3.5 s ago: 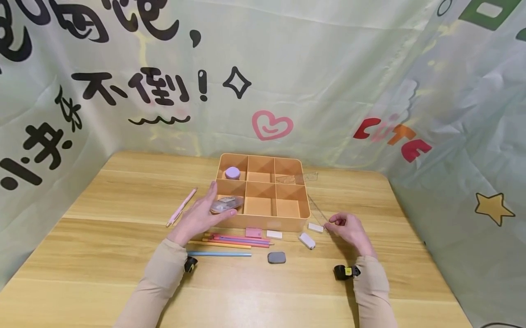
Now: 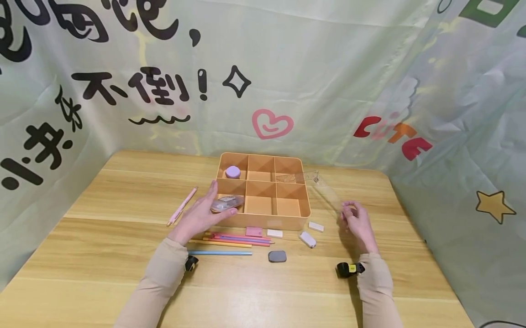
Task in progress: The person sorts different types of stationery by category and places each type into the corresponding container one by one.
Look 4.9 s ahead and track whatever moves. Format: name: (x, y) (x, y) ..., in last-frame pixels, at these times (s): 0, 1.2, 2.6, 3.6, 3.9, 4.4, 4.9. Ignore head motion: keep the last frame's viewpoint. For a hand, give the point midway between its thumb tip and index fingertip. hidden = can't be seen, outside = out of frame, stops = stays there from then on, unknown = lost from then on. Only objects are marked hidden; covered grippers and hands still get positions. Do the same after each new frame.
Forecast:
clear plastic ruler: (329, 193) (337, 168) (307, 165) (299, 176) stops
right hand: (349, 207) (355, 183) (329, 165) (318, 167) (319, 167) (322, 177) (309, 195)

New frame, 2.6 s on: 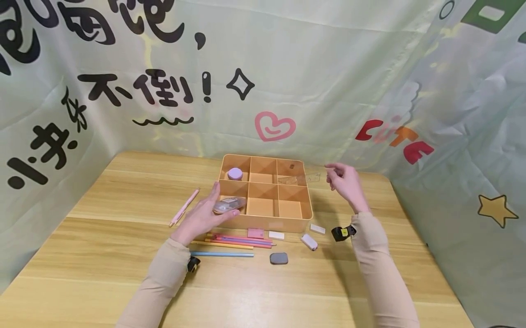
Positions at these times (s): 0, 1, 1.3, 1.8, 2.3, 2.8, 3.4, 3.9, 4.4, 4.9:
clear plastic ruler: (309, 168) (301, 178) stops
right hand: (332, 168) (320, 169) (321, 170) (324, 179) (311, 197) stops

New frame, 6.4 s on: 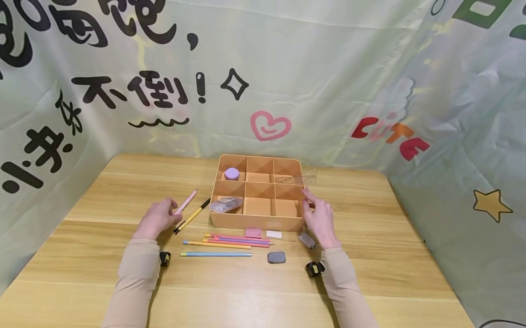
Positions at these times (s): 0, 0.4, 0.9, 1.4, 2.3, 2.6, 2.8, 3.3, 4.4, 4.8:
pink pen: (183, 206) (183, 204) (178, 197) (178, 192) (180, 167) (187, 158) (197, 157) (221, 162) (252, 171) (252, 175)
left hand: (181, 214) (182, 212) (180, 207) (179, 199) (180, 172) (187, 162) (197, 161) (222, 162) (256, 170) (256, 174)

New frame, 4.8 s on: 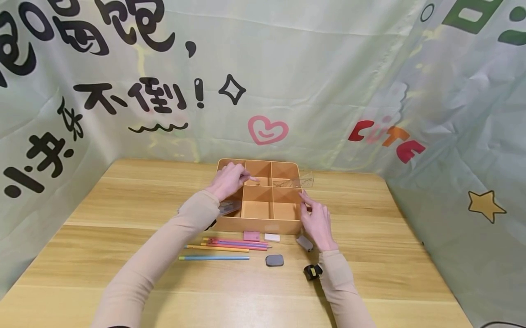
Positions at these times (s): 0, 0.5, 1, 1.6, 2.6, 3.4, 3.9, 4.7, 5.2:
left hand: (253, 177) (254, 180) (249, 176) (205, 185) (198, 204) (202, 215) (202, 218) (198, 218) (196, 215)

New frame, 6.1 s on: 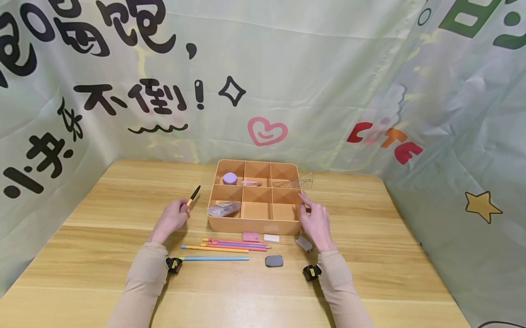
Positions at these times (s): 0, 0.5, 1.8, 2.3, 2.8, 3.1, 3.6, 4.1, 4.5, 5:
yellow and black pen: (188, 203) (189, 199) (184, 184) (188, 179) (201, 174) (211, 174) (226, 173) (237, 174) (242, 174) (249, 178)
left hand: (192, 206) (192, 198) (186, 184) (191, 179) (201, 175) (210, 174) (226, 174) (237, 174) (246, 172) (254, 175)

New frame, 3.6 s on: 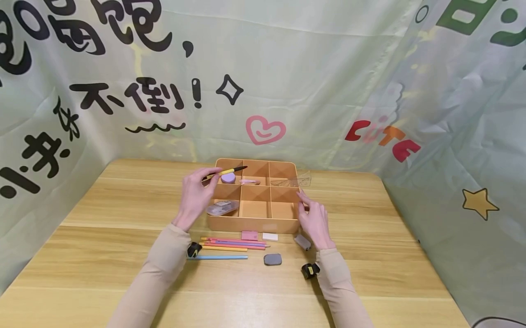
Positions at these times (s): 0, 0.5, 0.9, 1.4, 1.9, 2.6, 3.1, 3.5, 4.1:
yellow and black pen: (224, 172) (235, 172) (240, 173) (247, 176) (252, 179) stops
left hand: (224, 173) (235, 173) (244, 170) (252, 174) (256, 176) (256, 182) (235, 173) (217, 182) (221, 190)

